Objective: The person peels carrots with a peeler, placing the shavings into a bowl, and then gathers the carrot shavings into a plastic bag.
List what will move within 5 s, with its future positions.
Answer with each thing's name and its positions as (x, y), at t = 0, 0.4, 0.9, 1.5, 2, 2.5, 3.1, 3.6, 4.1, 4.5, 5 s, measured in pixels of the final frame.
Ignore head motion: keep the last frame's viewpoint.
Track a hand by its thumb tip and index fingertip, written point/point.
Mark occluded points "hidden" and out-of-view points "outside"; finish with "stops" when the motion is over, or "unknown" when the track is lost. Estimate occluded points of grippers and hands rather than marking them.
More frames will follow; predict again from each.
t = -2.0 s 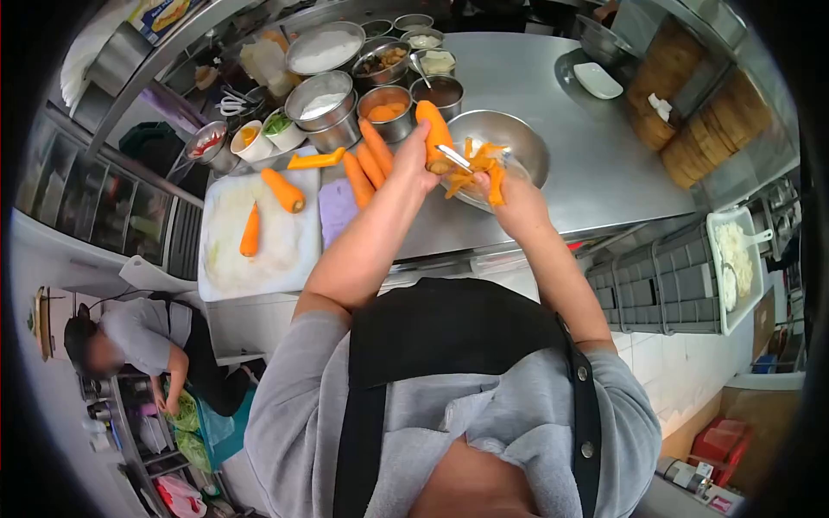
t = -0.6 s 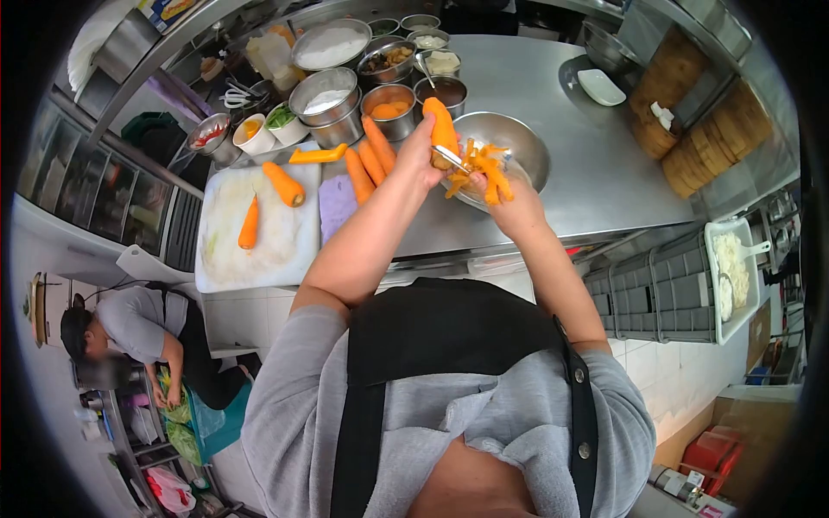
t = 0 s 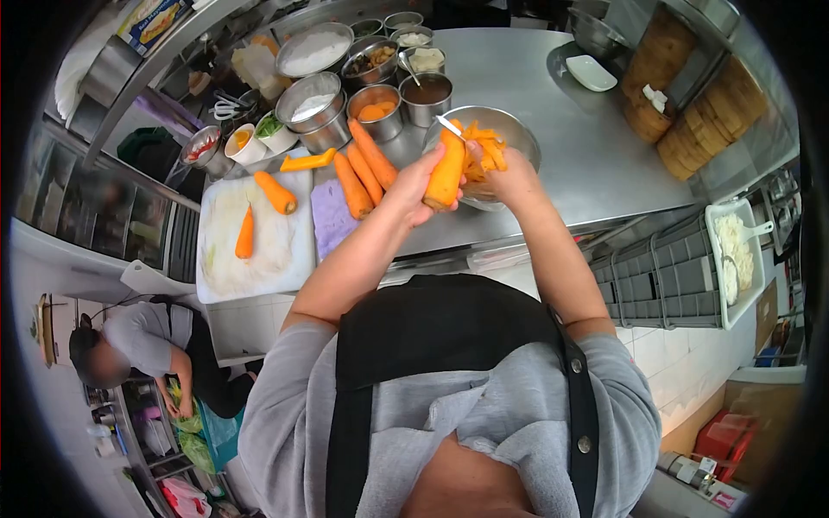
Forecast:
short thick carrot: (447, 168) (421, 170) (387, 172) (252, 195) (256, 205) stops
black-handled metal peeler: (468, 142) (476, 141) (480, 161) (471, 161) (479, 159) (489, 154) (551, 148) (543, 153) (539, 148) (537, 153) (536, 161)
left hand: (437, 144)/(457, 159) (405, 149)/(435, 163) (368, 157)/(396, 160) (259, 205)/(240, 196) (382, 221)/(381, 217) (402, 189)/(399, 189) (399, 222)/(389, 228) (396, 219)/(386, 227) (393, 220)/(382, 231) (375, 231)/(365, 242) (363, 201)/(357, 200)
right hand: (477, 143)/(486, 157) (482, 142)/(479, 162) (490, 146)/(461, 155) (475, 151)/(462, 167) (488, 146)/(465, 160) (489, 150)/(476, 162) (532, 157)/(543, 161) (532, 149)/(535, 154) (526, 146)/(529, 148) (524, 160)/(531, 149) (525, 173)/(530, 161)

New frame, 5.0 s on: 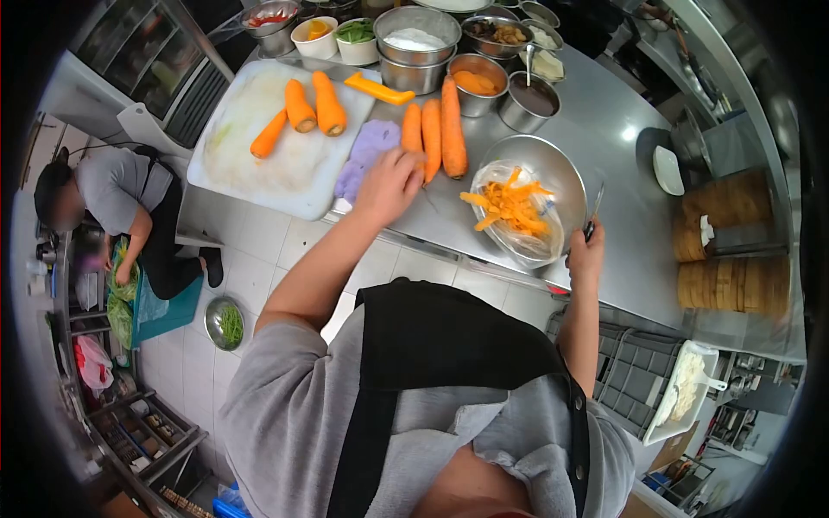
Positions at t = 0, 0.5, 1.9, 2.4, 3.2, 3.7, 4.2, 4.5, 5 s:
long tapered carrot: (453, 128) (451, 114) (521, 173) (504, 171) (525, 137) (508, 145) (526, 215) (502, 229) (505, 144)
black-handled metal peeler: (591, 225) (602, 215) (587, 158) (594, 136) (553, 213) (536, 198) (560, 177) (567, 178) (544, 206)
clear plastic bag: (516, 211) (516, 211) (567, 220) (570, 217) (646, 289) stops
left hand: (425, 172)/(418, 166) (472, 150)/(445, 102) (529, 170)/(532, 165) (506, 166)/(518, 170) (516, 120)/(531, 135) (497, 133)/(512, 147) (519, 204)/(531, 217) (491, 223)/(506, 233) (496, 131)/(510, 142)
right hand: (576, 230)/(585, 220) (589, 217)/(598, 208) (571, 173)/(584, 173) (573, 146)/(584, 150) (556, 224)/(561, 224) (541, 211)/(542, 212) (570, 186)/(555, 186) (577, 186)/(560, 185) (552, 221)/(545, 222)

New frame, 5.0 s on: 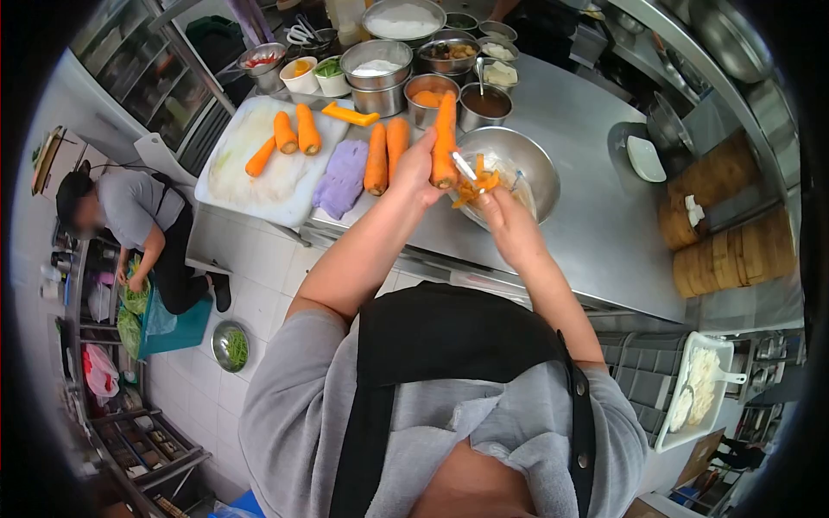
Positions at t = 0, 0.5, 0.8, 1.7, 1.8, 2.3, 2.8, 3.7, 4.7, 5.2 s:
long tapered carrot: (444, 140) (472, 161) (466, 195) (449, 138) (455, 136) (461, 155) (459, 207) (465, 137) (465, 216) (452, 128)
black-handled metal peeler: (479, 185) (498, 172) (497, 150) (474, 194) (480, 195) (480, 173) (495, 143) (485, 196) (502, 150) (482, 180)
left hand: (429, 127)/(448, 138) (458, 147)/(477, 163) (454, 176)/(471, 190) (433, 129)/(450, 138) (439, 127)/(457, 136) (444, 142)/(461, 154) (447, 194)/(463, 209) (451, 126)/(468, 140) (452, 204)/(466, 225) (441, 117)/(459, 131)
right hand: (486, 196)/(486, 203) (495, 183)/(506, 193) (502, 159)/(503, 167) (480, 201)/(493, 207) (484, 203)/(499, 209) (483, 183)/(484, 185) (499, 150)/(498, 153) (487, 204)/(504, 210) (504, 148)/(497, 156) (485, 186)/(491, 194)

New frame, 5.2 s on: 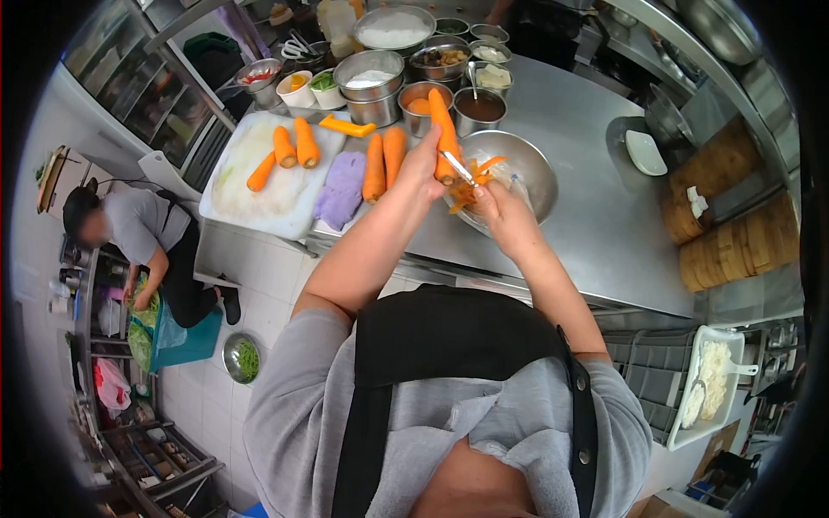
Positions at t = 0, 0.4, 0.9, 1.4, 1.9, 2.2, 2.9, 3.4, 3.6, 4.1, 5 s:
long tapered carrot: (444, 135) (454, 133) (450, 155) (451, 197) (441, 149) (460, 158) (426, 167) (455, 212) (453, 223) (442, 144) (461, 219)
black-handled metal peeler: (475, 185) (477, 181) (474, 162) (502, 149) (469, 203) (481, 185) (464, 184) (487, 161) (491, 155) (472, 199) (496, 153)
left hand: (433, 124)/(452, 138) (441, 121)/(459, 136) (440, 142)/(457, 155) (445, 186)/(460, 202) (426, 137)/(445, 146) (450, 144)/(468, 157) (415, 155)/(431, 164) (451, 198)/(461, 192) (444, 214)/(455, 209) (428, 132)/(446, 142) (452, 205)/(467, 213)
right hand: (478, 190)/(485, 198) (481, 188)/(493, 194) (471, 172)/(477, 176) (504, 148)/(499, 161) (472, 209)/(487, 217) (486, 194)/(497, 201) (470, 189)/(469, 192) (495, 168)/(491, 169) (499, 160)/(493, 166) (476, 206)/(481, 203) (500, 157)/(494, 165)

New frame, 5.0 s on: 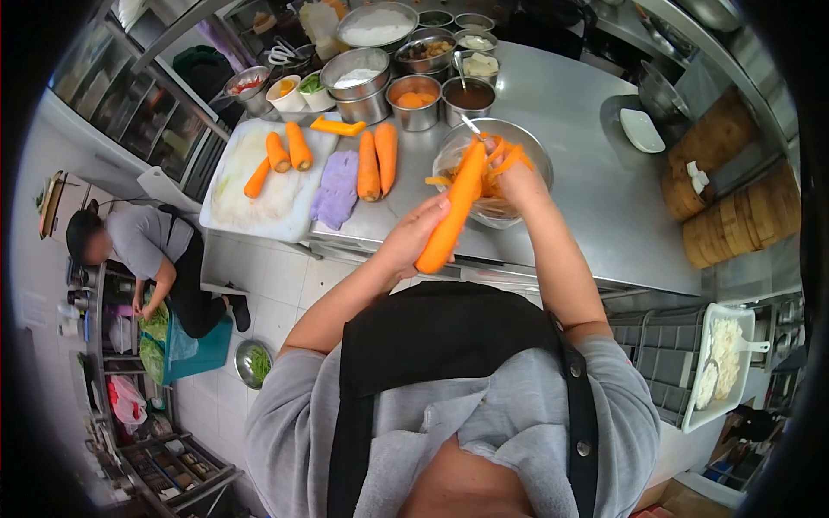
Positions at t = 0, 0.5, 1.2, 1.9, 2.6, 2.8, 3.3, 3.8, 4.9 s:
long tapered carrot: (453, 208) (432, 126) (467, 154) (437, 126) (458, 188) (427, 148) (440, 124) (456, 178) (447, 127)
black-handled metal peeler: (486, 140) (468, 171) (489, 139) (470, 163) (501, 125) (478, 142) (474, 173) (479, 133) (474, 178)
left hand: (443, 195)/(459, 203) (416, 113)/(435, 121) (459, 139)/(473, 144) (423, 114)/(440, 120) (446, 175)/(464, 187) (411, 136)/(435, 145) (421, 110)/(442, 119) (443, 158)/(462, 170) (429, 115)/(449, 125)
right hand: (489, 143)/(484, 152) (475, 177)/(475, 175) (496, 144)/(495, 150) (473, 167)/(478, 169) (501, 126)/(502, 132) (482, 149)/(483, 155) (477, 175)/(484, 179) (485, 137)/(483, 145) (479, 184)/(487, 187)

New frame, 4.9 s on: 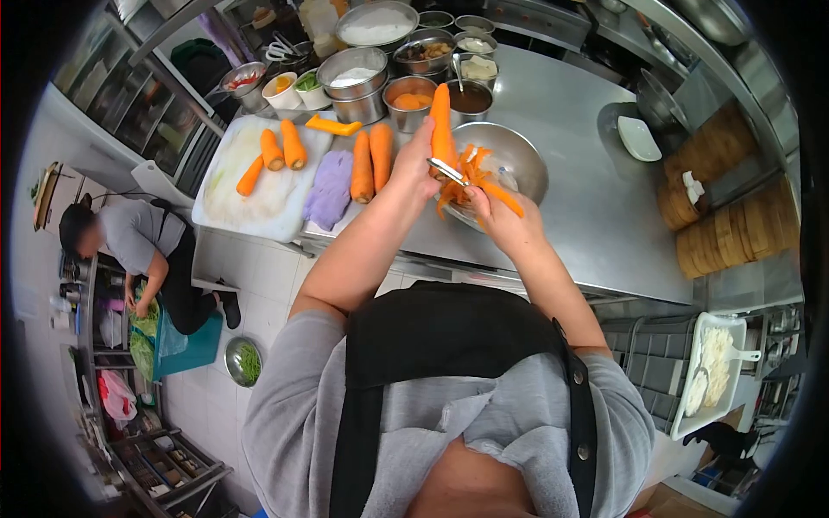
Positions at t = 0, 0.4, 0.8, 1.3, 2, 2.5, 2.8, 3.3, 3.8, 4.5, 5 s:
long tapered carrot: (443, 131) (465, 173) (419, 160) (447, 133) (394, 190) (265, 173) (277, 176) stops
black-handled metal peeler: (469, 184) (494, 139) (480, 143) (472, 185) (491, 142) (484, 175) (489, 188) (506, 196) (528, 188) (488, 200) (506, 157)
left hand: (425, 118)/(445, 129) (451, 156)/(470, 172) (404, 147)/(425, 156) (431, 119)/(452, 129) (373, 183)/(388, 173) (281, 179)/(254, 172) (337, 159)/(313, 135) (479, 174)/(483, 167) (482, 166)/(482, 156) (430, 191)/(422, 167) (481, 158)/(473, 142)
right hand: (474, 190)/(481, 193) (498, 149)/(500, 149) (486, 149)/(487, 153) (477, 188)/(481, 189) (496, 150)/(497, 160) (495, 157)/(468, 170) (492, 172)/(480, 190) (514, 190)/(506, 209) (525, 198)/(536, 189) (493, 215)/(503, 212) (503, 176)/(516, 167)

